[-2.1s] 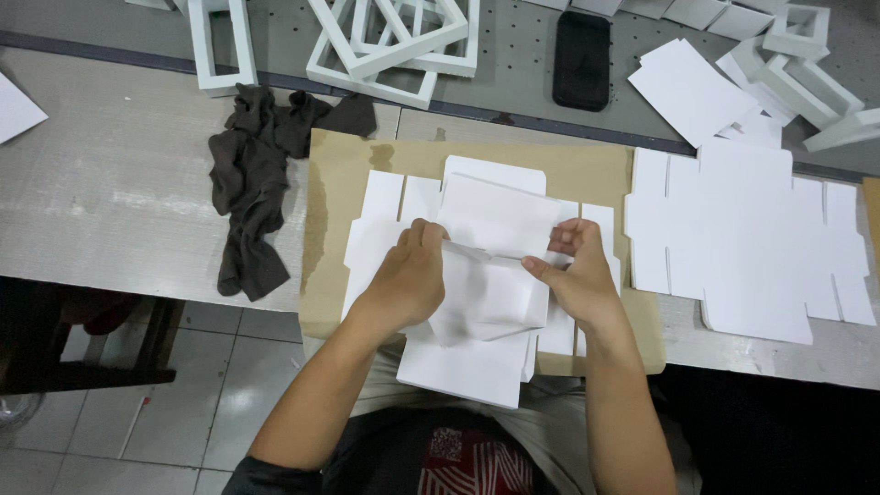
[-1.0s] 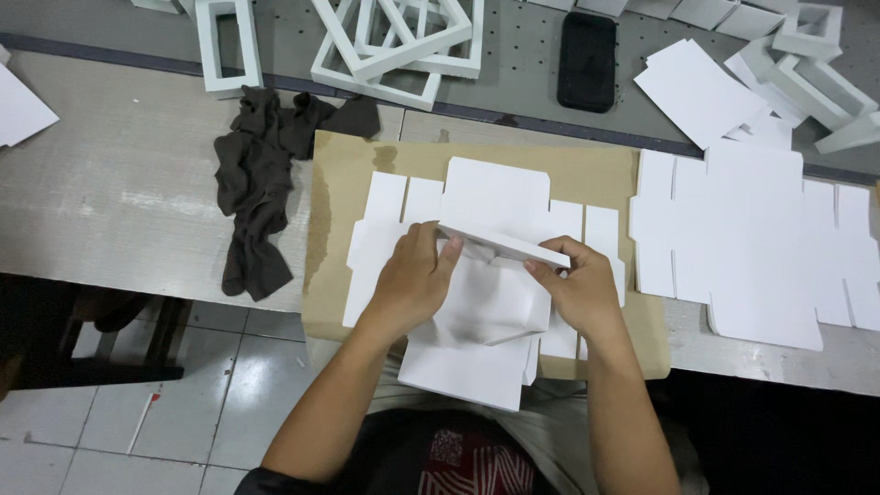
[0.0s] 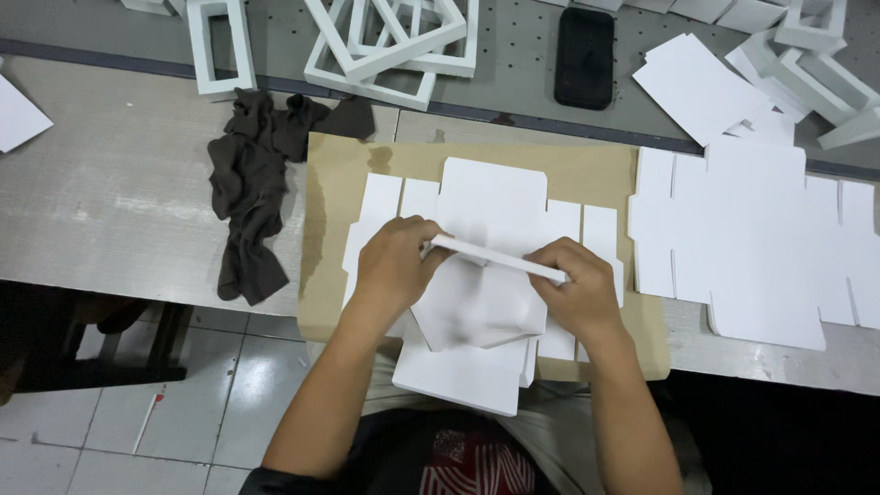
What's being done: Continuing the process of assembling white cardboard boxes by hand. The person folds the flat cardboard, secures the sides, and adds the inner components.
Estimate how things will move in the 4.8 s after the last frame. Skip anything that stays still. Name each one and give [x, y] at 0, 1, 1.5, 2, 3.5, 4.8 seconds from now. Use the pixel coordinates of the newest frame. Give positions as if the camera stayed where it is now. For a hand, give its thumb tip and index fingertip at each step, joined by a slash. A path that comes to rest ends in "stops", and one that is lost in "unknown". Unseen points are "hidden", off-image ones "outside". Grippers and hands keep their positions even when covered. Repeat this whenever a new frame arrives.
partly folded white cardboard box: [484, 290] [483, 298] [484, 300] [488, 301] [507, 330] [495, 316]
left hand: [446, 251]/[443, 243] [442, 258]/[457, 239] [434, 249]/[444, 260] [433, 252]/[441, 272] [473, 277]/[473, 278] [449, 266]/[455, 265]
right hand: [531, 268]/[530, 266] [536, 287]/[530, 262] [544, 279]/[526, 266] [557, 277]/[542, 274] [535, 286]/[533, 230] [526, 286]/[516, 254]

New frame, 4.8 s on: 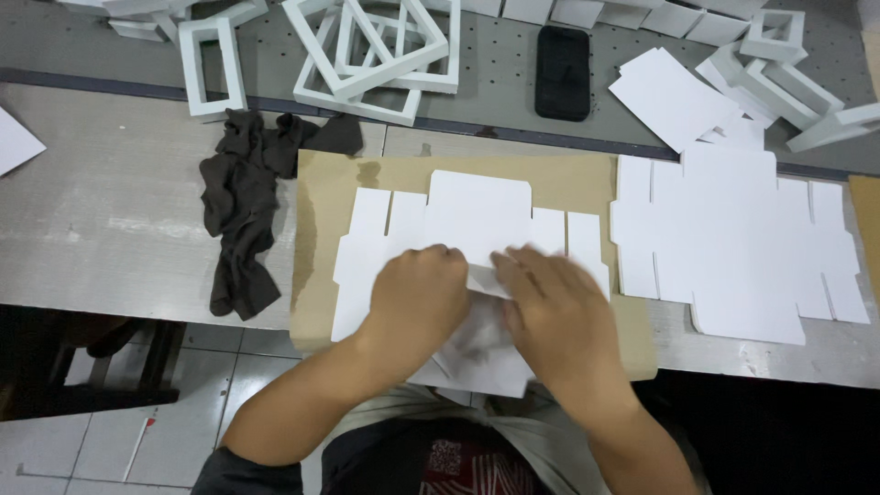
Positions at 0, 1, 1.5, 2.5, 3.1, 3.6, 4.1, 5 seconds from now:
partly folded white cardboard box: [483, 323] [498, 312] [496, 314] [486, 325] [481, 327] [510, 220] [503, 268] [497, 280]
left hand: [436, 276]/[443, 275] [458, 268]/[468, 253] [450, 280]/[465, 259] [449, 265]/[476, 240] [441, 275]/[483, 247] [428, 252]/[407, 191] [446, 308]/[400, 263] [451, 262]/[452, 266]
right hand: [511, 293]/[500, 262] [562, 298]/[546, 257] [561, 300]/[544, 259] [551, 308]/[529, 265] [541, 300]/[515, 262] [580, 283]/[598, 267] [569, 260]/[565, 252] [522, 281]/[517, 283]

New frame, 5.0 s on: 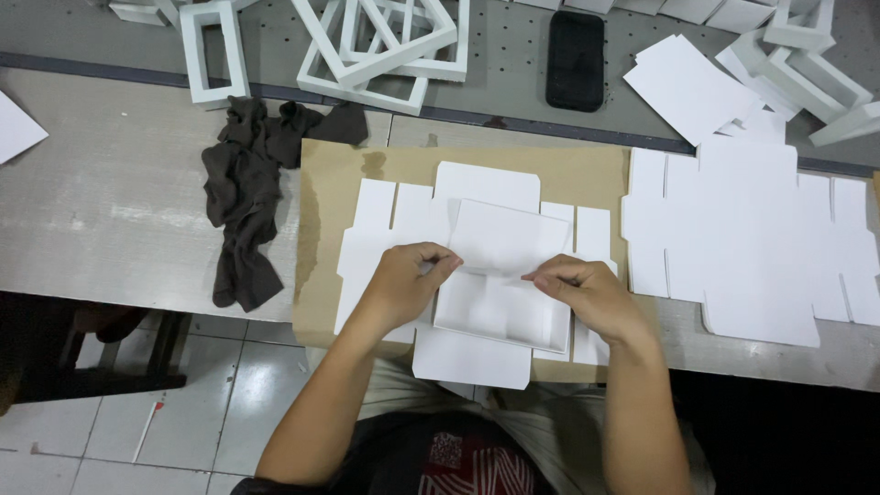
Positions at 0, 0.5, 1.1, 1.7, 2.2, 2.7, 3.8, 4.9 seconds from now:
partly folded white cardboard box: [505, 275] [506, 277] [508, 291] [505, 304] [502, 308] [504, 311] [505, 313] [507, 299]
left hand: [458, 256]/[459, 259] [457, 266]/[460, 266] [461, 263]/[456, 255] [448, 278]/[461, 271] [439, 295]/[443, 287] [457, 354]/[459, 287] [461, 317]/[463, 271] [472, 258]/[471, 247]
right hand: [531, 275]/[525, 278] [533, 285]/[562, 246] [532, 283]/[546, 264] [541, 291]/[542, 286] [548, 317]/[537, 302] [546, 320]/[537, 305] [549, 315]/[540, 282] [554, 282]/[552, 273]

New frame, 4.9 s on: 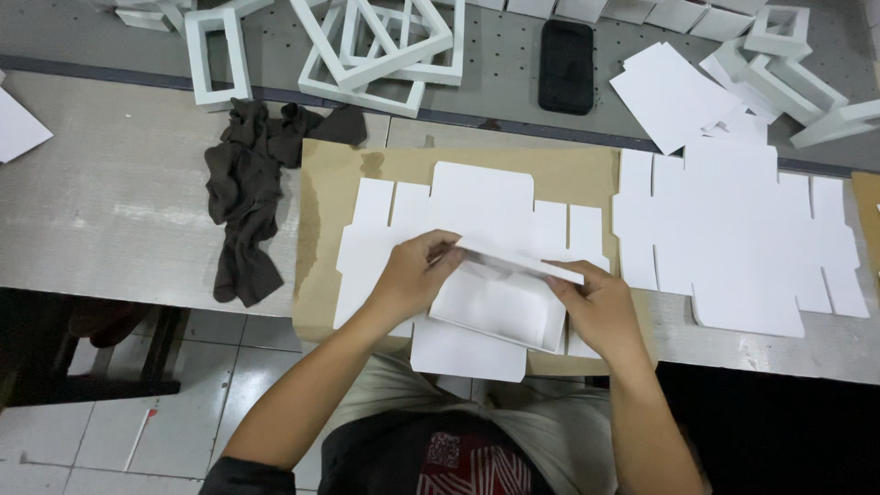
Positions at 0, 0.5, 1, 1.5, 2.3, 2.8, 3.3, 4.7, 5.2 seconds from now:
left hand: [468, 251]/[467, 242] [467, 256]/[462, 250] [475, 253]/[470, 244] [461, 259]/[476, 249] [458, 307]/[466, 267] [452, 251]/[455, 254] [473, 264]/[464, 265] [451, 340]/[452, 224] [462, 333]/[455, 247]
right hand: [547, 275]/[546, 268] [549, 271]/[555, 265] [544, 264]/[551, 253] [544, 264]/[544, 256] [544, 295]/[538, 287] [556, 280]/[540, 263] [551, 274]/[540, 260] [531, 273]/[517, 252] [545, 293]/[499, 255]

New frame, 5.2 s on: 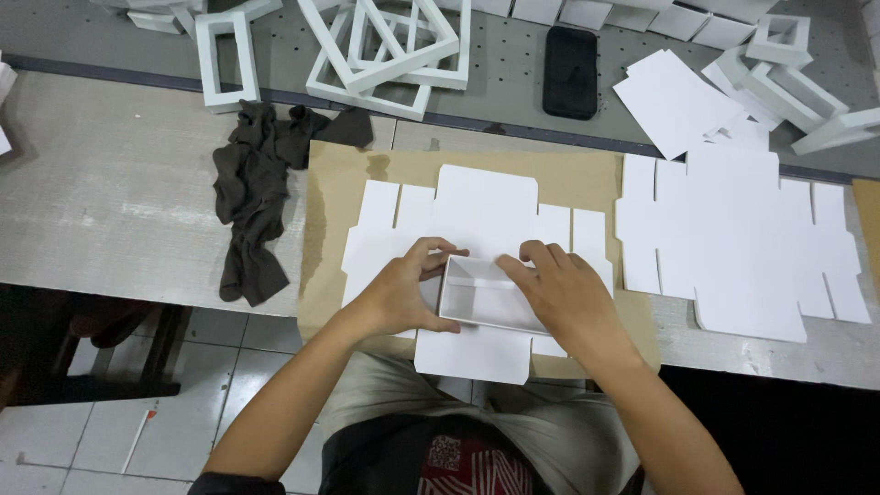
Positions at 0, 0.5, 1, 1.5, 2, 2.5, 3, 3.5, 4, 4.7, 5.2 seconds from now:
left hand: [466, 335]/[459, 249] [470, 344]/[459, 263] [471, 338]/[452, 258] [466, 337]/[448, 237] [462, 273]/[450, 237] [461, 260]/[462, 248] [457, 264]/[471, 250] [462, 256]/[474, 241] [450, 255]/[474, 239] [458, 302]/[451, 258] [462, 255]/[467, 247]
right hand: [547, 296]/[502, 258] [479, 291]/[487, 289] [484, 296]/[490, 294] [529, 222]/[522, 236] [488, 262]/[496, 260] [497, 267]/[500, 269] [558, 281]/[556, 257] [547, 274]/[546, 262] [545, 266]/[548, 262] [549, 291]/[550, 287] [561, 274]/[549, 251]

